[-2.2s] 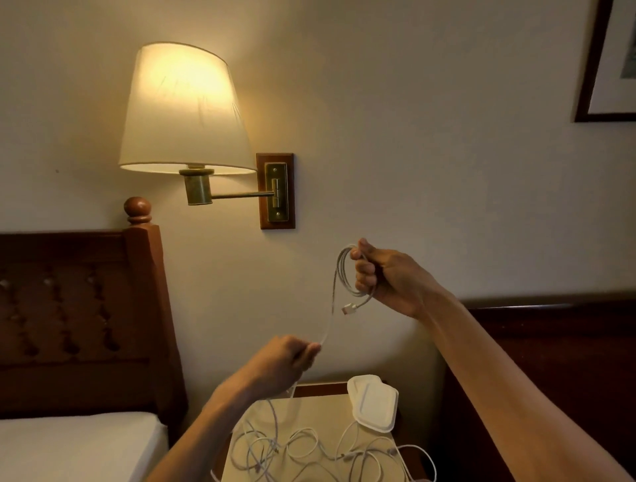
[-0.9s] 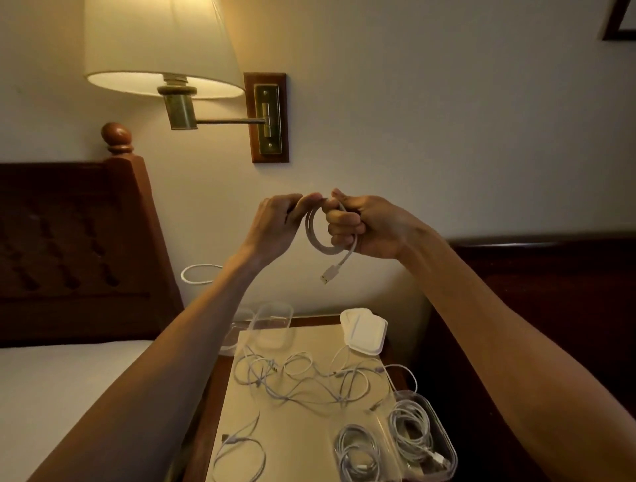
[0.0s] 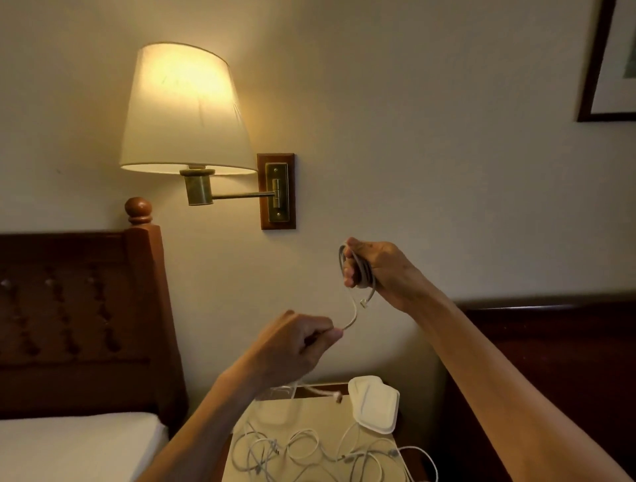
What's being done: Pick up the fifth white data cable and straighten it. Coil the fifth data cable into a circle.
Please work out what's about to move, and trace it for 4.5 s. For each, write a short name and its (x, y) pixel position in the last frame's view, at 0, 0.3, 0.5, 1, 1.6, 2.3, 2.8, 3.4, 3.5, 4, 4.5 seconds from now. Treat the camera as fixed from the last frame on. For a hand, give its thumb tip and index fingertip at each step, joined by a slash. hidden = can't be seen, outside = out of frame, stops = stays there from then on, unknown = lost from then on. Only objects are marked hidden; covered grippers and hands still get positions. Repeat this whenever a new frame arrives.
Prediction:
white data cable: (356, 273) (342, 297) (336, 299) (331, 299) (333, 300) (319, 294) (315, 289) (304, 276) (301, 274) (289, 269) (305, 274)
left hand: (341, 331)/(326, 352) (334, 282)/(329, 296) (325, 271)/(321, 284) (314, 269)/(319, 285) (326, 265)/(323, 298) (305, 266)/(309, 302) (298, 260)/(304, 289) (282, 251)/(285, 270) (275, 250)/(279, 269) (259, 251)/(271, 273) (276, 256)/(286, 279)
right hand: (348, 237)/(343, 260) (332, 263)/(329, 293) (336, 268)/(329, 295) (333, 267)/(325, 297) (333, 262)/(333, 286) (342, 268)/(336, 268) (322, 282)/(328, 279) (329, 291)/(341, 271) (327, 301)/(326, 292) (354, 303)/(345, 296) (355, 291)/(344, 290)

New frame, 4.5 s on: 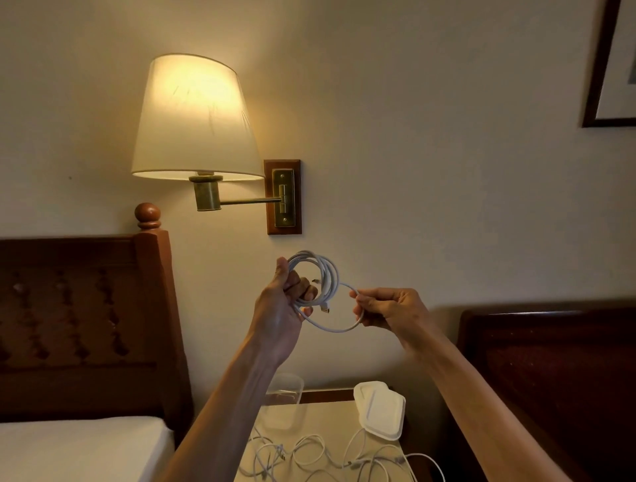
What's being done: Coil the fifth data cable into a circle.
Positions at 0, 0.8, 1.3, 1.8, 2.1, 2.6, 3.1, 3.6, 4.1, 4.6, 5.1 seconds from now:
white data cable: (313, 279) (329, 293) (334, 290) (329, 294) (335, 305) (336, 301) (340, 297) (341, 287) (339, 289) (331, 293) (323, 309)
left hand: (285, 261)/(294, 284) (303, 276)/(335, 287) (321, 278)/(312, 272) (307, 261)/(307, 255) (273, 247)/(275, 241) (308, 310)/(312, 308) (320, 281)/(342, 306) (325, 305)/(328, 323) (334, 282)/(339, 294) (328, 298)/(331, 333) (317, 322)/(317, 300)
right hand: (362, 296)/(351, 295) (345, 273)/(326, 287) (349, 268)/(331, 283) (343, 275)/(325, 292) (350, 280)/(331, 294) (352, 272)/(329, 287) (356, 268)/(337, 286) (360, 259)/(343, 274) (359, 265)/(340, 278) (352, 268)/(334, 281) (342, 283)/(324, 296)

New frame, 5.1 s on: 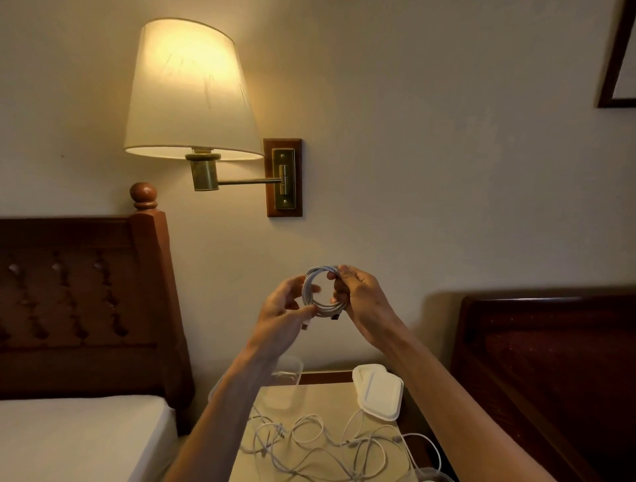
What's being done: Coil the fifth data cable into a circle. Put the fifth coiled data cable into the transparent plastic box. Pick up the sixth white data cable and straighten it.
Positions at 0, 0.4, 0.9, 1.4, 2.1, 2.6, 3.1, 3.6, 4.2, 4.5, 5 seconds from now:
white data cable: (324, 292) (309, 349) (281, 405) (279, 411) (294, 472) outside outside stops
transparent plastic box: (283, 381) (278, 374) (276, 372) (282, 373) outside outside outside outside stops
transparent plastic box: (221, 390) (221, 390) (221, 390) (221, 390) (221, 390) (221, 390) (221, 390) (221, 390) (221, 390) (242, 376) (240, 383)
left hand: (318, 305)/(318, 283) (293, 327)/(299, 350) (275, 401)/(276, 418) (279, 416)/(281, 420) outside outside outside (317, 449)/(310, 457) (288, 404)/(291, 402) (236, 385)/(228, 382) (221, 404)/(220, 396)
right hand: (344, 266)/(326, 279) (318, 326)/(302, 338) (301, 384)/(297, 394) (301, 382)/(302, 390) outside outside outside (335, 467)/(341, 452) (330, 445)/(331, 444) (280, 392)/(278, 397) (253, 396)/(253, 396)

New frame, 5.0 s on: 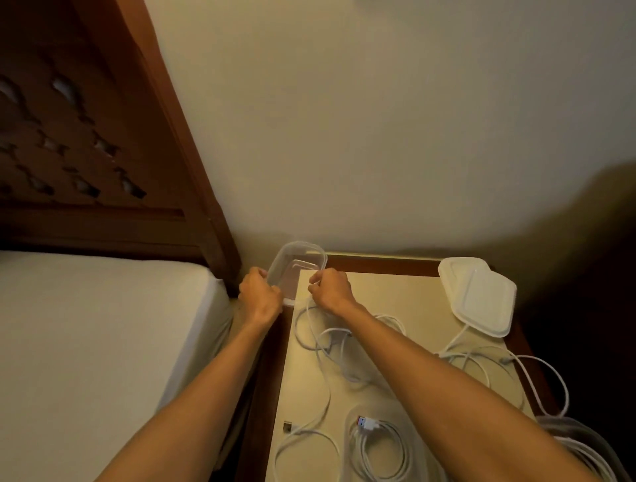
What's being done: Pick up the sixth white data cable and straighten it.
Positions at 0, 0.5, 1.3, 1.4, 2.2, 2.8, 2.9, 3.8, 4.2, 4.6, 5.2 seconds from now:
transparent plastic box: (295, 272) (308, 293) stops
white data cable: (348, 373) (348, 373) (424, 326) (446, 286) (440, 325) (425, 263) (428, 251) (513, 166) (527, 25) outside outside
left hand: (272, 290)/(270, 281) (283, 288)/(269, 282) (433, 328)/(432, 331) (450, 287)/(445, 293) (488, 314)/(475, 272) (476, 194)/(489, 207) (484, 155)/(508, 165) unknown
right hand: (311, 284)/(310, 282) (378, 296)/(374, 296) (443, 334)/(439, 342) (460, 333)/(451, 341) (491, 265)/(482, 260) (594, 253)/(581, 278) (627, 222)/(621, 255) unknown

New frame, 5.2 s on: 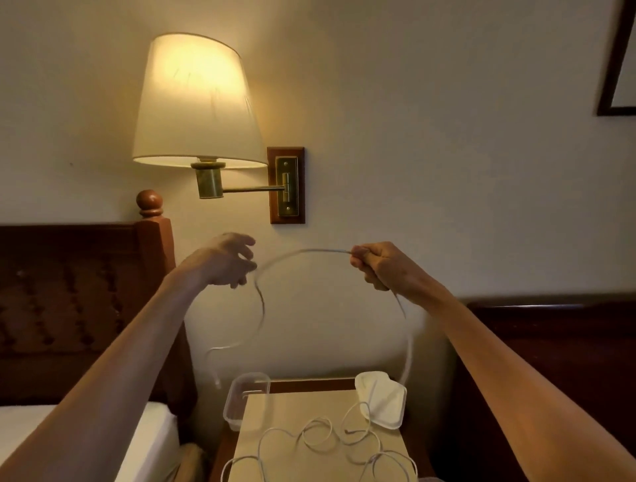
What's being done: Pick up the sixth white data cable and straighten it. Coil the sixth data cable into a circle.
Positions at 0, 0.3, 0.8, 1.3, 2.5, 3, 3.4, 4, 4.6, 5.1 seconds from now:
white data cable: (313, 250) (307, 251) (296, 271) (292, 273) (328, 245) (346, 217) (357, 252) (345, 272) (333, 269) (360, 223)
left hand: (256, 265)/(262, 242) (302, 252)/(301, 265) (301, 285)/(291, 268) (287, 285)/(289, 296) (332, 215)/(325, 237) (297, 274)/(300, 292) (365, 281)/(361, 292) (341, 250)/(345, 253) (329, 227)/(337, 244) (287, 280)/(285, 301)
right hand: (353, 244)/(356, 267) (315, 241)/(314, 265) (326, 245)/(324, 268) (359, 241)/(361, 251) (352, 220)/(341, 233) (382, 198)/(391, 198) (357, 217)/(344, 235) (347, 240)/(343, 265) (341, 231)/(344, 246) (382, 200)/(389, 205)

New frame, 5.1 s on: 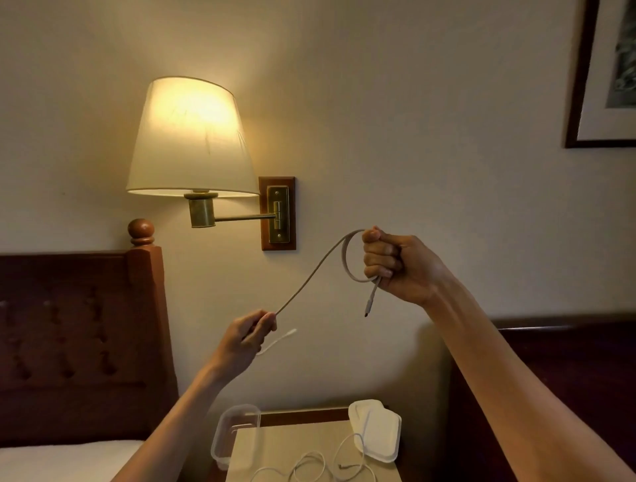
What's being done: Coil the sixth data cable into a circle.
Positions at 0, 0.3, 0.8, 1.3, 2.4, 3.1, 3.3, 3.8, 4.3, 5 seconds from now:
white data cable: (348, 253) (342, 273) (331, 294) (331, 297) (320, 300) (314, 293) (317, 299) (322, 301) (355, 282) (333, 304)
left hand: (278, 310)/(276, 331) (329, 320)/(319, 341) (324, 271)/(319, 281) (310, 275)/(327, 289) (310, 276)/(324, 285) (297, 264)/(298, 289) (298, 270)/(300, 296) (305, 278)/(322, 300) (275, 323)/(280, 337) (298, 289)/(310, 286)
right hand: (368, 232)/(374, 237) (345, 241)/(339, 257) (327, 265)/(319, 289) (333, 266)/(335, 286) (338, 274)/(334, 280) (336, 313)/(337, 292) (336, 320)/(324, 304) (339, 280)/(325, 293) (365, 257)/(357, 269) (332, 278)/(325, 302)

